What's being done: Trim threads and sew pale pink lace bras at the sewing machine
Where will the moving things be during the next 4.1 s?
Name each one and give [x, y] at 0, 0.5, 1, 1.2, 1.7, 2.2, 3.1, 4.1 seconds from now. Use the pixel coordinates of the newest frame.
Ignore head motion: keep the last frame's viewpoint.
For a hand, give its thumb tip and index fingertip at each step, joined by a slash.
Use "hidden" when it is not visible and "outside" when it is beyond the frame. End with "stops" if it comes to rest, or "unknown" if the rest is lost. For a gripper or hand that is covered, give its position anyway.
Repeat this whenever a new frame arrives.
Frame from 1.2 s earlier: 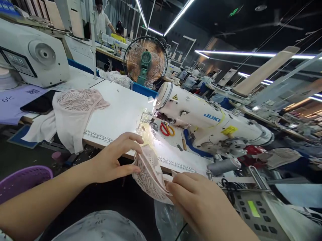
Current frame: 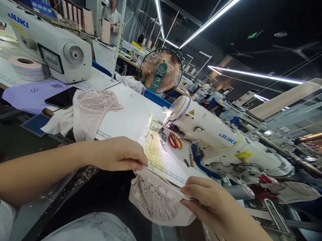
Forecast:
pale pink lace bra: [160, 197] [149, 125] [141, 142] [139, 143] [138, 145] [133, 160] [137, 166] [143, 160]
left hand: [140, 167]/[146, 172] [123, 134]/[127, 132] [119, 157]/[117, 161] [121, 160]/[117, 165] [119, 164]/[114, 169] [129, 140]/[130, 144] [144, 149]/[143, 149] [141, 153]/[146, 148]
right hand: [183, 196]/[182, 202] [164, 142]/[158, 143] [143, 157]/[142, 157] [143, 159]/[140, 159] [146, 158]/[141, 159] [152, 153]/[144, 153] [150, 148]/[150, 151] [238, 190]/[239, 190]

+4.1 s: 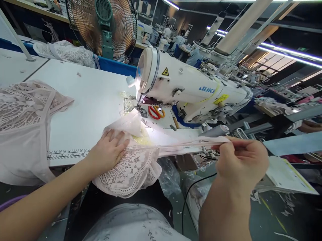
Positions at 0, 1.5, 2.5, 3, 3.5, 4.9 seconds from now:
pale pink lace bra: [130, 161] [106, 141] stops
left hand: [125, 150]/[128, 140] [135, 158]/[137, 147] [136, 165]/[139, 151] [135, 165]/[140, 151] stops
right hand: [229, 146]/[230, 146] [144, 138]/[143, 141] [171, 128]/[169, 128] [144, 147]/[139, 145] [154, 150]/[149, 151] [151, 147]/[144, 142]

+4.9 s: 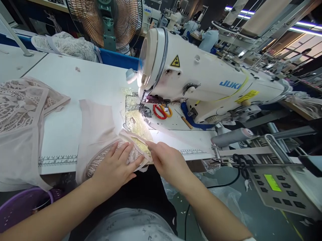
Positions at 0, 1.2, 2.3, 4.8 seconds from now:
pale pink lace bra: [102, 144] [96, 138] [101, 148] [101, 149]
left hand: [134, 171]/[142, 157] [140, 164]/[135, 142] [95, 144]/[85, 153] [92, 148]/[85, 156]
right hand: [153, 154]/[145, 147] [205, 157]/[198, 158] unknown

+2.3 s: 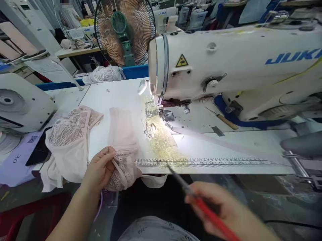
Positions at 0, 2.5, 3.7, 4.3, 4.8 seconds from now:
left hand: [118, 151]/[113, 158] [117, 154]/[113, 161] [116, 155]/[112, 162] [114, 156]/[111, 163] [115, 158]/[112, 166]

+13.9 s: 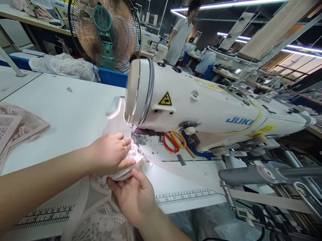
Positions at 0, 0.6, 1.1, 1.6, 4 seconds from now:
pale pink lace bra: [106, 181] [98, 197] [95, 194] [94, 197] [91, 161]
left hand: [134, 161]/[128, 152] [120, 172]/[125, 148] [99, 154]/[111, 159] [123, 173]/[133, 171] [120, 136]/[121, 140]
right hand: [131, 168]/[125, 160] [130, 169]/[118, 161] [145, 163]/[139, 149] [139, 171]/[136, 174] [139, 152]/[138, 158]

